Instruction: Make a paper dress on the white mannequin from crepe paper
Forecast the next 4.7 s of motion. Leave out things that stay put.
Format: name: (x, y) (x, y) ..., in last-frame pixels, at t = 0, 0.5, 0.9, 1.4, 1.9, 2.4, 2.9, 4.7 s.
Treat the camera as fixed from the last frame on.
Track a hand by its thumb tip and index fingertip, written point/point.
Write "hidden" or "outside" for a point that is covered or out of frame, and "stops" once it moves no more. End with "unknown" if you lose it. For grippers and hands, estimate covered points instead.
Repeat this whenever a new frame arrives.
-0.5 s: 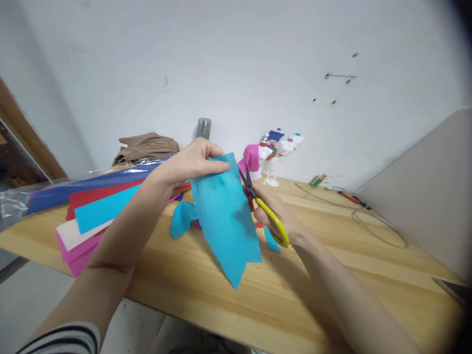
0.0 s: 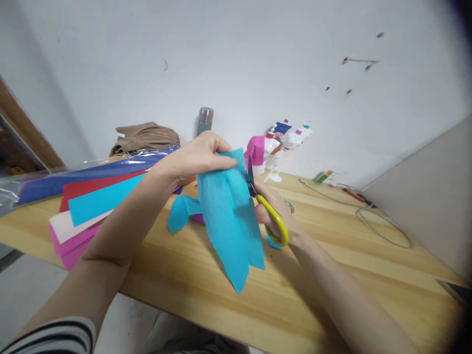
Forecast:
left hand: (235, 166)/(225, 174) (238, 168)/(228, 176) (239, 167)/(231, 178) (236, 167)/(229, 177) (239, 167)/(232, 175) (239, 167)/(233, 175) (245, 173)/(233, 180) (249, 174)/(233, 182)
right hand: (254, 208)/(233, 190) (256, 208)/(241, 196) (254, 206)/(242, 198) (253, 202)/(250, 201) (248, 196)/(249, 201) (251, 197)/(249, 201) (257, 200)/(244, 198) unknown

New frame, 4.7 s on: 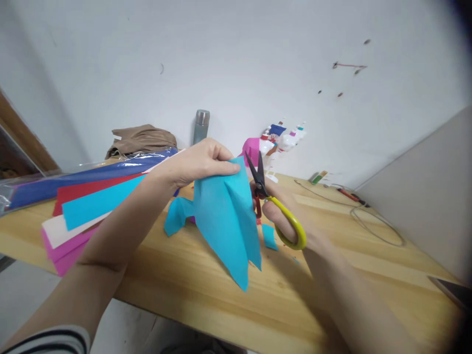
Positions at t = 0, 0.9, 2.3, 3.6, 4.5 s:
large turquoise crepe paper piece: (227, 218) (240, 229) (222, 214) (239, 193) (240, 155)
scissors with yellow and red handles: hidden (265, 204) hidden (283, 187) (294, 185)
left hand: (244, 175)/(228, 184) (244, 181)/(230, 189) (231, 160)/(217, 168) (222, 147)/(224, 141) (241, 133)/(239, 130)

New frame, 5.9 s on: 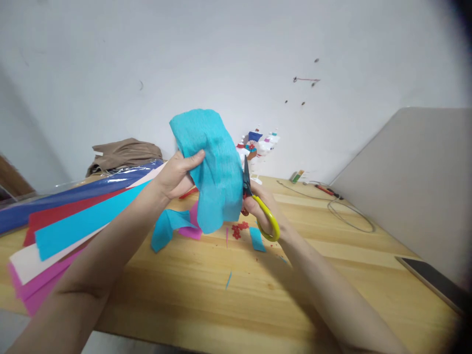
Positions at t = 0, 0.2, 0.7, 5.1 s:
right hand: (241, 197)/(233, 197) (238, 196)/(239, 201) (237, 194)/(246, 205) (240, 193)/(242, 204)

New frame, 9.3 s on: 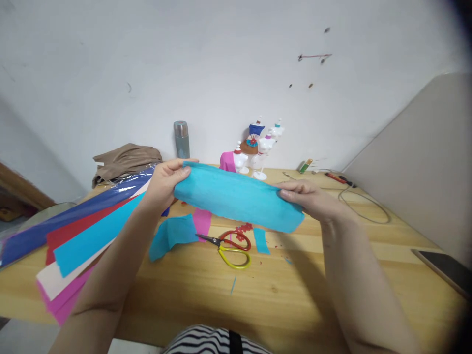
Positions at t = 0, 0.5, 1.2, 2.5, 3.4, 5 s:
large turquoise crepe paper piece: (236, 197) (240, 205) (231, 204) (227, 212) (245, 219) (267, 241)
left hand: (196, 170)/(195, 167) (189, 175)/(190, 174) (196, 174)/(197, 171) (212, 186)/(212, 191) (221, 198)/(217, 199) (247, 223)/(252, 220)
right hand: (275, 193)/(264, 199) (283, 199)/(269, 198) (282, 219)/(269, 218) (239, 208)/(252, 218) (254, 201)/(268, 210) (267, 221)/(269, 221)

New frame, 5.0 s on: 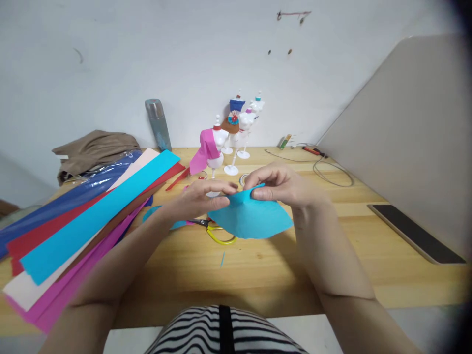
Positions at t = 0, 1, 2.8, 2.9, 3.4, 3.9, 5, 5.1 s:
large turquoise crepe paper piece: (249, 216) (242, 198) (224, 168) (224, 169) (222, 169) (223, 172) (223, 162) (224, 163)
left hand: (230, 202)/(234, 198) (223, 196)/(217, 203) (218, 151)/(211, 164) (218, 151)/(210, 164) (216, 149)/(207, 164) (213, 156)/(207, 168) (208, 164)/(210, 168) (209, 166)/(210, 169)
right hand: (247, 197)/(250, 197) (250, 161)/(257, 168) (220, 117)/(230, 123) (219, 117)/(229, 124) (218, 114)/(229, 122) (210, 129)/(225, 135) (222, 115)/(234, 124) (219, 118)/(231, 126)

